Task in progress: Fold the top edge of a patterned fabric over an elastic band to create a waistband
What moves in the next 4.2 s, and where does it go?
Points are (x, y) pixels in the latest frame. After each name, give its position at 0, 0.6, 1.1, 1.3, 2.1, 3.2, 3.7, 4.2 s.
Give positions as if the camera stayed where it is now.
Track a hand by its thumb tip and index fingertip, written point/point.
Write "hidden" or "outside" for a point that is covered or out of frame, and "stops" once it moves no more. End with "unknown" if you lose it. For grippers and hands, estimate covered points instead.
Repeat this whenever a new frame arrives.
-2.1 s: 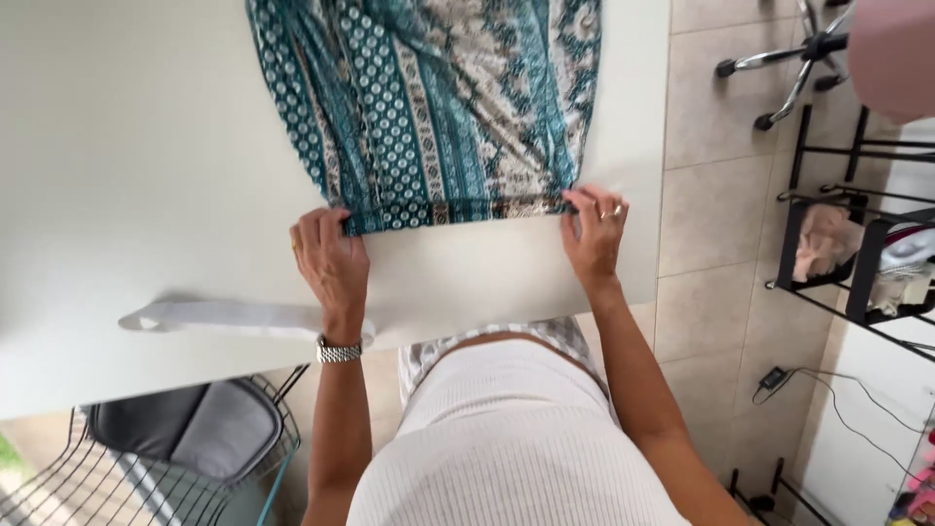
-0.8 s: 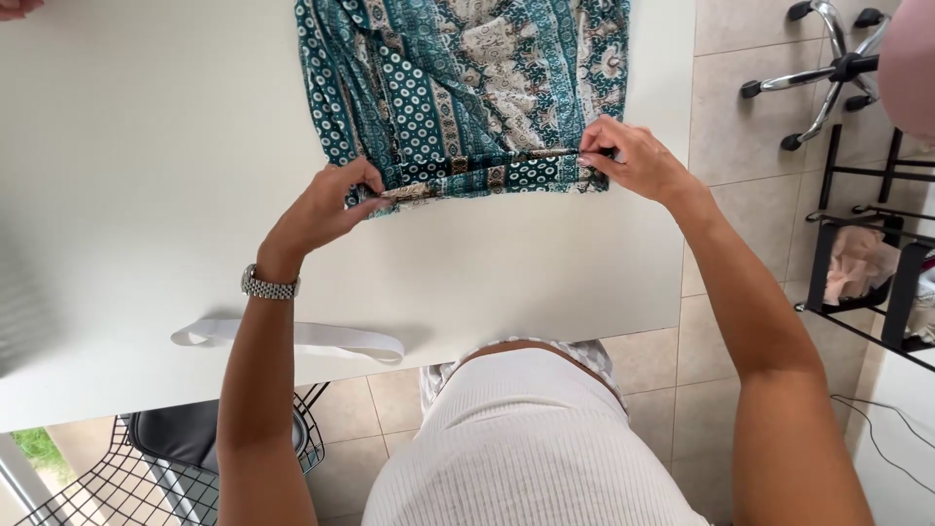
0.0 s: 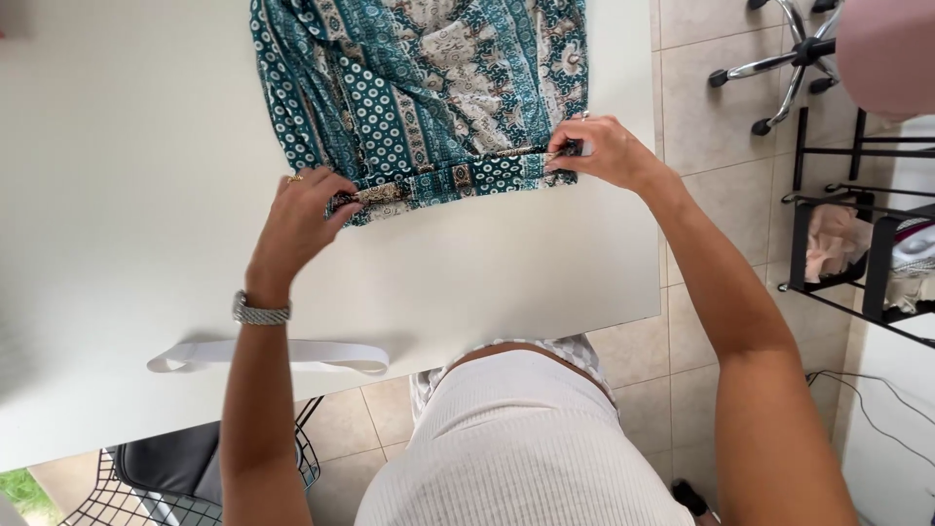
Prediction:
left hand: (356, 207)/(358, 190) (533, 169)/(533, 173) (543, 166)/(543, 164) (537, 167)/(544, 170) (546, 158)/(549, 174) (560, 201)/(560, 160) (568, 205)/(571, 162) (564, 184)/(561, 172)
right hand: (548, 168)/(550, 158) (549, 158)/(545, 144) (556, 179)/(571, 168) (566, 178)/(573, 174) (573, 183)/(564, 173) (563, 178)/(569, 172) (591, 173)/(590, 173) (570, 187)/(575, 188)

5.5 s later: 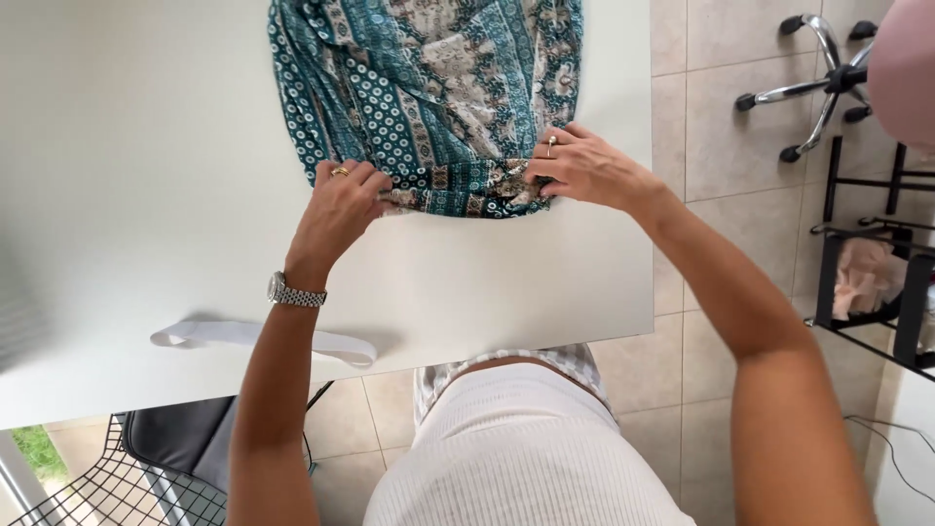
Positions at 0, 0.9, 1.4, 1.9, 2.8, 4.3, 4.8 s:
teal patterned fabric garment: (427, 96) (422, 99) (419, 77) (415, 52) (399, 51) (426, 126) (420, 131)
left hand: (389, 206)/(383, 189) (359, 218)/(375, 219) (320, 231)/(319, 230) (291, 190)/(276, 200) (252, 167)/(230, 210) (367, 263)/(332, 241) (351, 263)/(317, 238)
right hand: (537, 193)/(537, 176) (539, 172)/(534, 151) (568, 145)/(560, 122) (578, 100)/(589, 97) (592, 89)/(589, 77) (552, 222)/(576, 206) (550, 223)/(573, 200)

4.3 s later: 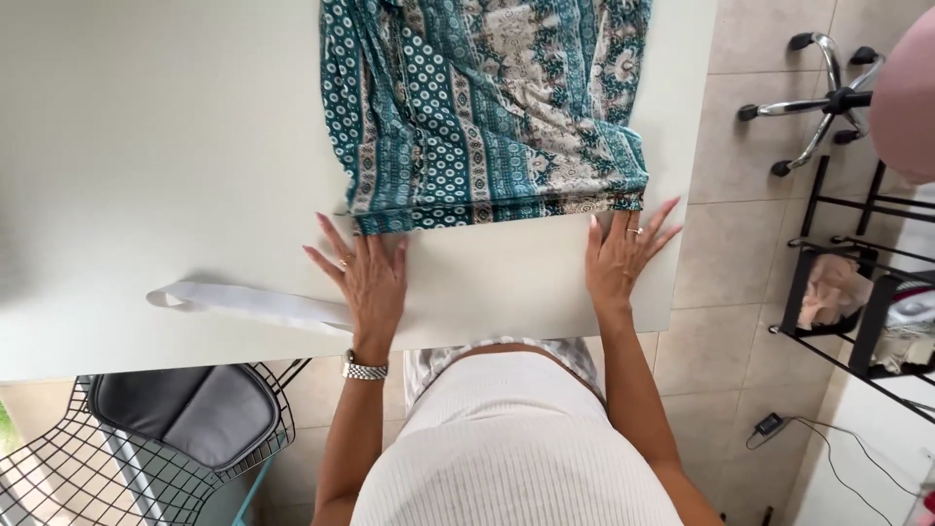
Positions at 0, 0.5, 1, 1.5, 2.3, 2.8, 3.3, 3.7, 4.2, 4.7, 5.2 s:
teal patterned fabric garment: (482, 102) (475, 106) (495, 48) outside (494, 3) (497, 2) (501, 6) stops
left hand: (408, 240)/(372, 213) (386, 238)/(352, 208) (334, 156)/(335, 181) outside/(284, 61) (302, 7)/(299, 58) (298, 2)/(297, 69) outside/(291, 55) stops
right hand: (593, 216)/(617, 202) (594, 218)/(618, 196) (681, 134)/(673, 129) (700, 0)/(653, 37) (722, 20)/(667, 48) (720, 13)/(662, 47) (727, 16)/(663, 46) (727, 15)/(664, 41) (726, 14)/(662, 43) (725, 17)/(661, 50) (723, 15)/(660, 50)

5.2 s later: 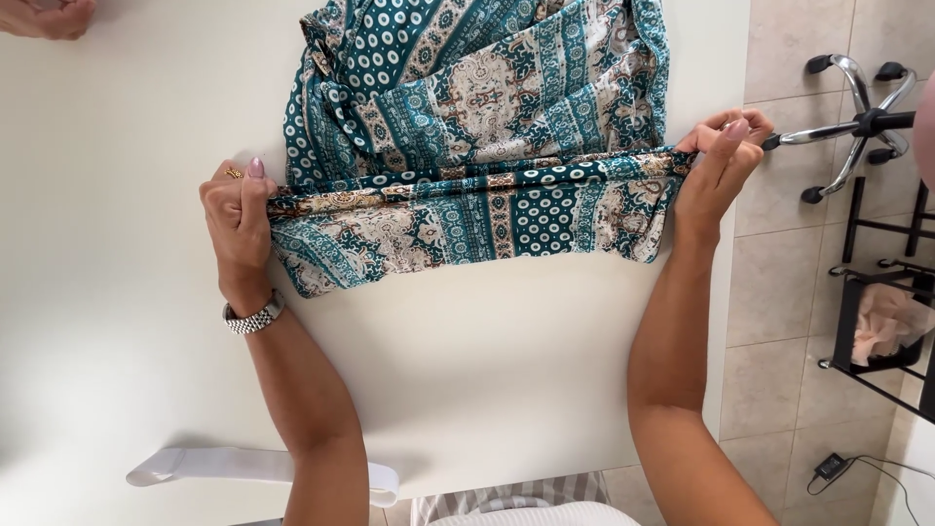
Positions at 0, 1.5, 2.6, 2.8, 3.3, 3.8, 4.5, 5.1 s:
teal patterned fabric garment: (479, 140) (480, 134) (507, 266) (496, 265) (496, 273) (494, 273) (494, 281) (482, 270)
left hand: (255, 162)/(243, 219) (287, 159)/(304, 211) (361, 438)/(332, 406) (376, 423)/(345, 397) (372, 423)/(344, 395) (369, 417)/(342, 386) (372, 422)/(345, 391) (405, 426)/(385, 399)
right hand: (744, 130)/(669, 154) (690, 114)/(648, 131) (657, 382)/(694, 359) (642, 388)/(660, 364) (635, 377)/(654, 353) (638, 379)/(658, 351) (637, 379)/(656, 358) (580, 411)/(591, 389)

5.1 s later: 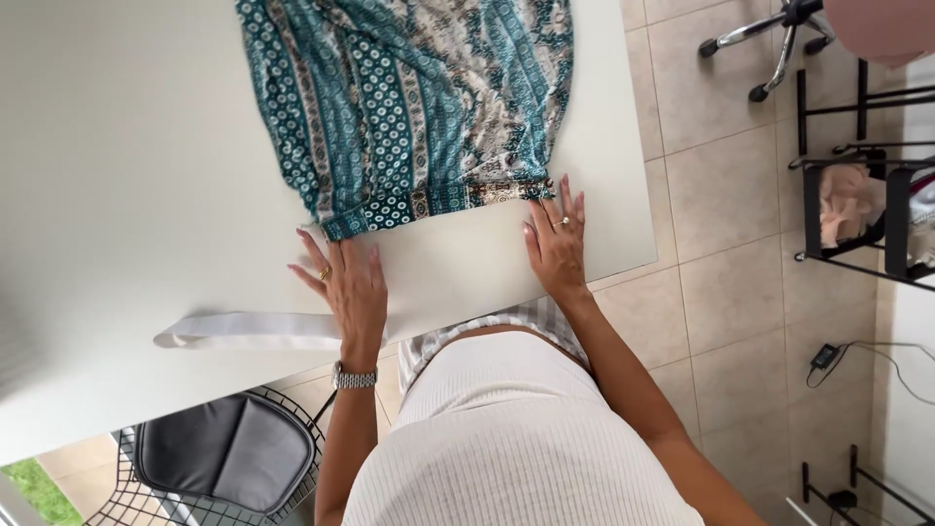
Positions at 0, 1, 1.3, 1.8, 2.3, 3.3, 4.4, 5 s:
teal patterned fabric garment: (412, 99) (419, 86) (419, 87) (418, 85) (421, 87) (426, 76) (418, 85) (415, 91)
left hand: (374, 247)/(355, 235) (526, 170)/(532, 164) (526, 160)/(536, 162) (513, 181)/(514, 195) (542, 201)/(537, 210) (558, 162)/(564, 157) (548, 223)/(543, 208) (547, 218)/(544, 214)
right hand: (521, 222)/(527, 201) (547, 183)/(539, 162) (539, 189)/(554, 180) (570, 187)/(576, 215) (574, 199)/(590, 211) (577, 184)/(568, 191) (560, 202)/(559, 199) (557, 198)/(561, 195)

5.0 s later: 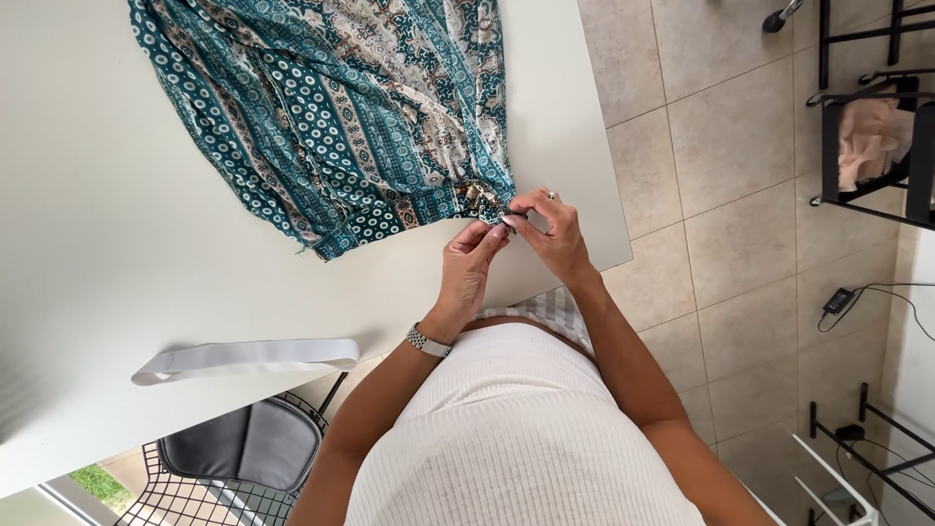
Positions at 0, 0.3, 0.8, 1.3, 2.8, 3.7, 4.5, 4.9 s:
teal patterned fabric garment: (339, 111) (340, 112) (336, 109) (335, 107) (330, 92) (332, 94) (326, 99) (360, 118)
left hand: (502, 230)/(500, 226) (502, 226)/(499, 231) (511, 222)/(508, 233) (513, 214)/(513, 186) (527, 198)/(514, 202) (533, 192)/(520, 189) (519, 196)/(532, 192) (392, 237)/(397, 211)
right hand: (506, 216)/(509, 212) (506, 209)/(506, 206) (505, 220)/(519, 213) (527, 196)/(526, 200) (530, 209)/(527, 202) (538, 202)/(531, 201) (521, 195)/(545, 183) (532, 183)/(544, 185)

